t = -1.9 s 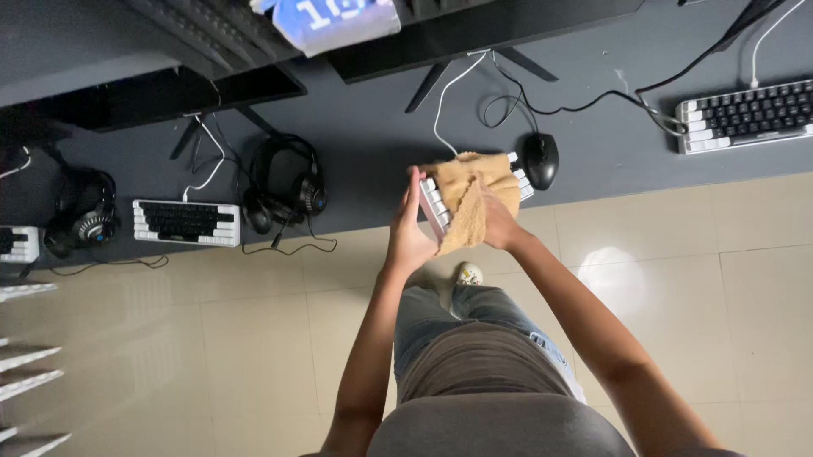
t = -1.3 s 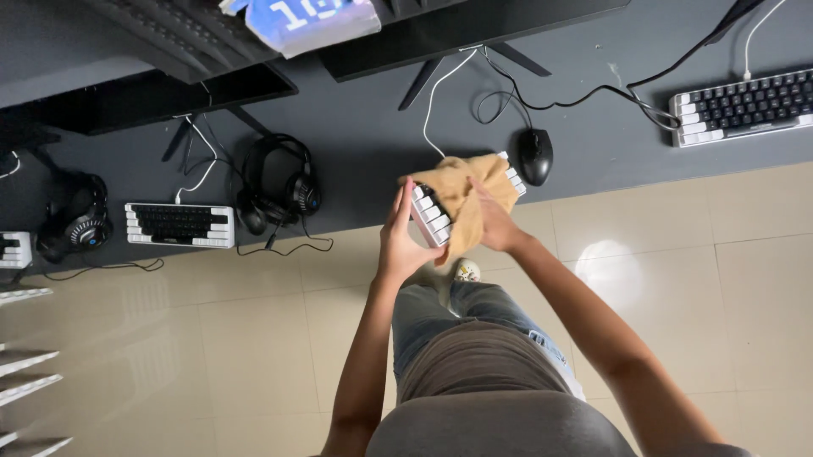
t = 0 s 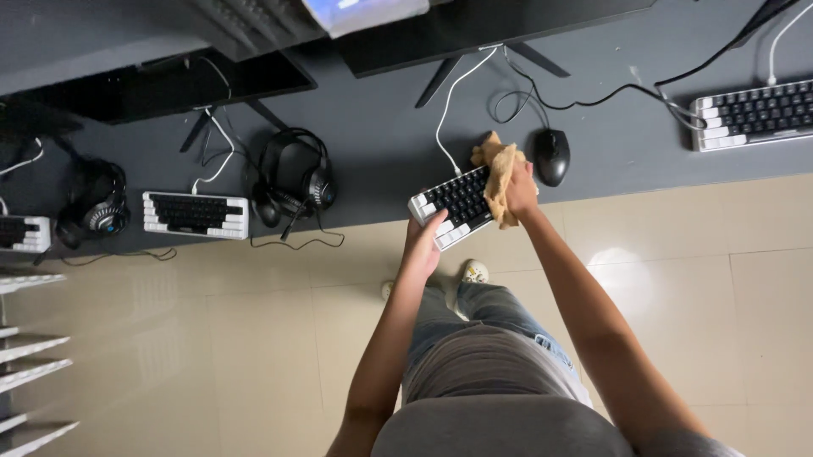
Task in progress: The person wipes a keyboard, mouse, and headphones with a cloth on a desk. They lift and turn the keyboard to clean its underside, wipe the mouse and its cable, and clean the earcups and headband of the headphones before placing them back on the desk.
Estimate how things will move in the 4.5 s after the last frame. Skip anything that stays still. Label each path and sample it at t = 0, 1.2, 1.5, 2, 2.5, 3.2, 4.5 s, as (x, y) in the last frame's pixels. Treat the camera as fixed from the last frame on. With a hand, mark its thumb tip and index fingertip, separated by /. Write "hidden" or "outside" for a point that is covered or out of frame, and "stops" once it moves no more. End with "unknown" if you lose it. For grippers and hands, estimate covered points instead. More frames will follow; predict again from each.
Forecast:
white keyboard with black keys: (465, 199) (443, 172) (487, 141) (491, 144) (414, 193) (447, 182) (439, 158)
tan cleaning cloth: (500, 178) (522, 155) (513, 168) (528, 182) (487, 203) (474, 204) (516, 174)
left hand: (442, 215)/(428, 191) (392, 214)/(383, 191) (437, 207)/(441, 196) (470, 213)/(421, 150) (384, 219)/(375, 153) (465, 218)/(429, 147) (457, 148)/(432, 134)
right hand: (499, 173)/(497, 157) (526, 129)/(514, 113) (501, 166)/(505, 148) (492, 188)/(500, 183) (468, 239)/(468, 208) (463, 212)/(460, 186) (510, 181)/(501, 169)

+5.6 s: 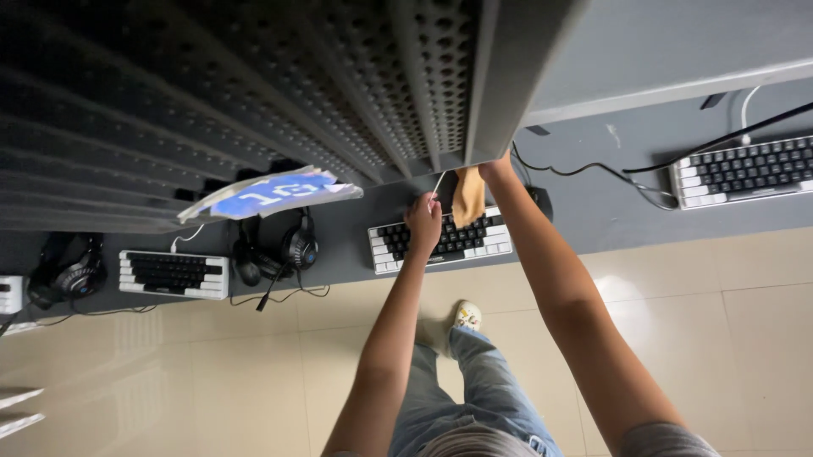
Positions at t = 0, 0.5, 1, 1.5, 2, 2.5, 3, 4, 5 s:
tan cleaning cloth: (469, 197) (474, 208) (468, 205) (506, 203) (518, 248) (577, 234) (584, 213) (491, 148) (497, 174)
black wired mouse: (540, 204) (540, 204) (540, 204) (540, 204) (540, 204) (540, 204) (540, 204) (540, 204) (516, 236)
left hand: (438, 203)/(434, 194) (450, 196)/(443, 191) (430, 201)/(428, 201) (499, 160)/(498, 140) (487, 162)/(491, 170) (496, 199)/(498, 204) (494, 189)/(486, 178) (487, 141)/(482, 137) (480, 144)/(482, 145)
right hand: (482, 121)/(478, 105) (478, 139)/(461, 130) (462, 158)/(448, 159) (509, 209)/(506, 190) (563, 228)/(554, 212) (606, 224)/(587, 208) (618, 184)/(581, 189) (472, 116)/(464, 111) (497, 158)/(487, 164)

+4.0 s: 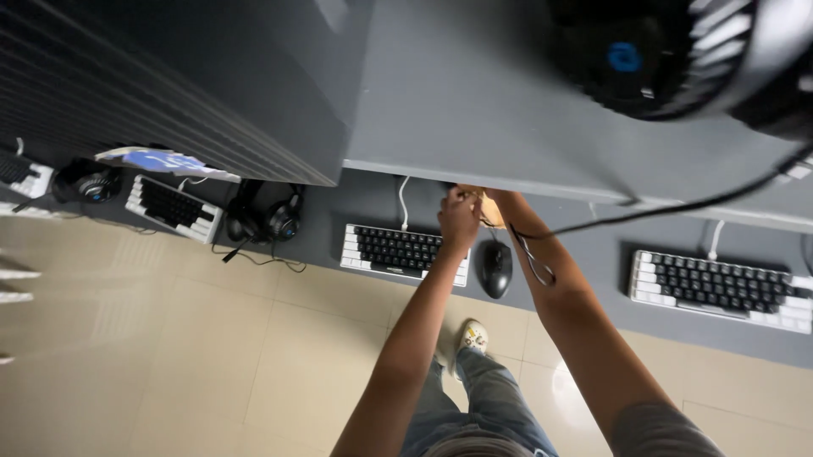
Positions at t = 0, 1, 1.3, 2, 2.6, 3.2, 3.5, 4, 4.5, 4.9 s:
tan cleaning cloth: (488, 207) (478, 237) (478, 276) (470, 330) (474, 331) (523, 310) (478, 334) (467, 346) (481, 349) (484, 353)
black wired mouse: (494, 268) (485, 290) (481, 310) (472, 338) (457, 348) (480, 317) (468, 324) (452, 351) (448, 345) (462, 341)
left hand: (480, 204)/(478, 197) (476, 202)/(478, 203) (471, 208)/(470, 209) (452, 293)/(464, 297) (459, 250)/(467, 251) (474, 329)/(485, 311) (455, 303)/(486, 308) (454, 319)/(476, 307) (441, 333)/(455, 315) (475, 315)/(474, 304)
right hand: (478, 173)/(473, 166) (482, 223)/(472, 225) (483, 256)/(472, 260) (480, 311)/(465, 307) (466, 337)/(466, 316) (507, 311)/(514, 306) (452, 361)/(460, 361) (435, 357)/(469, 332) (477, 345)/(470, 329) (463, 350)/(483, 353)

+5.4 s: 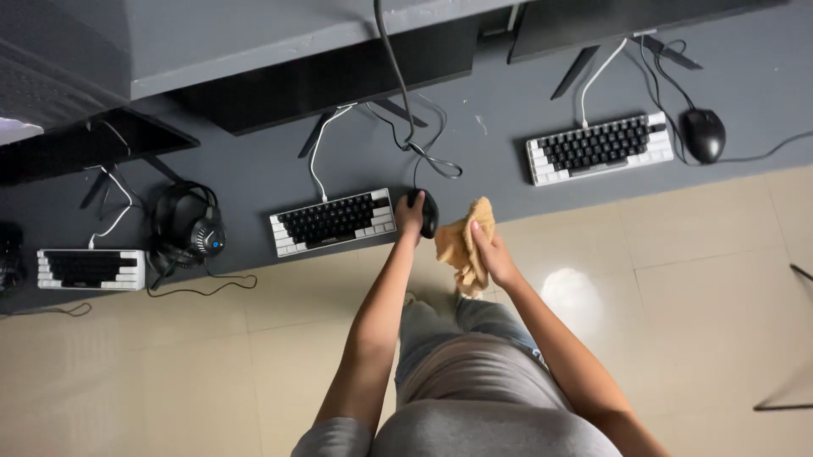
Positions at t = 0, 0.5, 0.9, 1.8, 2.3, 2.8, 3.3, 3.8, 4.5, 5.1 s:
tan cleaning cloth: (466, 248) (468, 238) (461, 210) (390, 124) (405, 177) (426, 220) (429, 232) (438, 218) (465, 229) (508, 249)
left hand: (424, 194)/(417, 196) (411, 184)/(402, 180) (389, 158)/(394, 155) (398, 193)/(404, 188) (380, 192)/(375, 168) (403, 214)/(406, 189) (389, 203)/(390, 193) (406, 186)/(410, 183) (413, 228)/(414, 217) (427, 296)/(437, 271)
right hand: (474, 226)/(463, 233) (494, 230)/(470, 221) (477, 186)/(449, 189) (381, 109)/(378, 107) (406, 155)/(396, 156) (432, 201)/(420, 196) (455, 242)/(441, 205) (429, 255)/(417, 226) (481, 213)/(484, 193) (559, 223)/(557, 210)

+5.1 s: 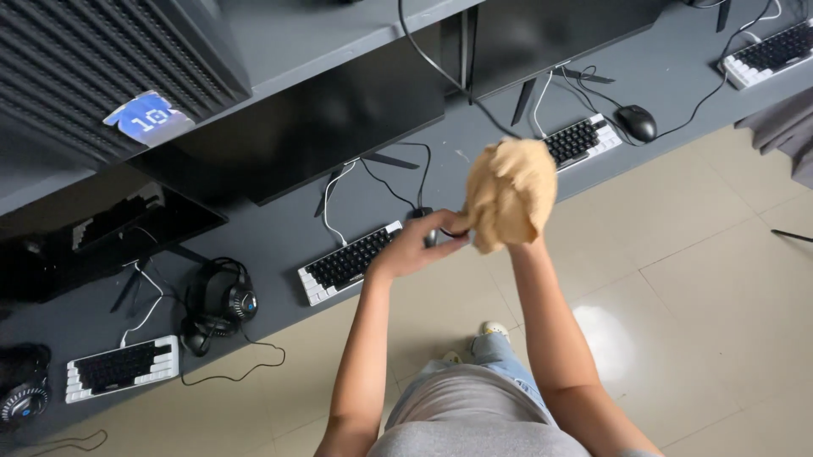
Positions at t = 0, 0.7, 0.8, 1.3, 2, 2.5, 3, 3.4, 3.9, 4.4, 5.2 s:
tan cleaning cloth: (511, 193) (509, 179) (482, 190) (388, 119) (328, 145) (279, 111) (304, 131) (405, 228) (388, 224) (393, 251) (415, 258)
black wired headphones: outside outside outside outside outside (202, 31) (224, 37) (322, 203) (337, 207) (348, 205) (384, 224)
left hand: (458, 242)/(460, 220) (455, 246)/(458, 222) (455, 239)/(447, 210) (400, 236)/(388, 223) (333, 163)/(302, 153) (310, 173)/(311, 190) (273, 194)/(277, 197) (339, 228)/(319, 194) (365, 239)/(372, 219) (354, 250)/(379, 226) (406, 269)/(417, 259)
right hand: (540, 154)/(536, 148) (516, 148)/(498, 142) (503, 147)/(484, 141) (388, 70)/(365, 75) (319, 111)/(303, 113) (255, 59)/(243, 64) (290, 128)/(274, 118) (397, 255)/(391, 251) (370, 249)/(374, 203) (392, 252)/(367, 228) (405, 266)/(390, 234)

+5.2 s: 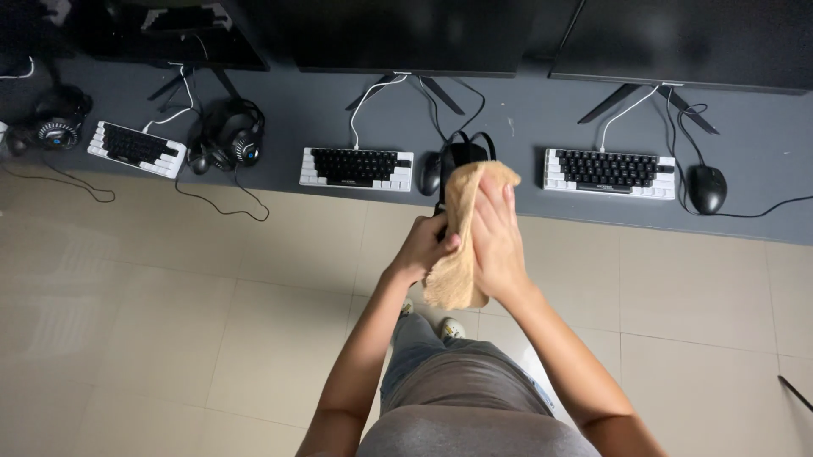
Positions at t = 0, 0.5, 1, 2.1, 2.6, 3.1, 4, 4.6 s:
tan cleaning cloth: (467, 231) (526, 199) (485, 278) (502, 221) (472, 201) (475, 230) (503, 210) (506, 227)
black wired headphones: (457, 178) (476, 247) (435, 209) (431, 184) (469, 178) (486, 169) (502, 169) (483, 186)
left hand: (451, 234)/(463, 227) (465, 293)/(465, 259) (398, 236)/(419, 222) (392, 204)/(401, 190) (426, 206)/(427, 187) (426, 168)/(433, 151) (451, 174)/(453, 160) (432, 172)/(452, 174)
right hand: (454, 232)/(459, 193) (499, 190)/(493, 177) (445, 268)/(467, 220) (446, 252)/(452, 238) (430, 237)/(426, 220) (431, 261)/(433, 238) (459, 236)/(460, 214) (496, 209)/(501, 192)

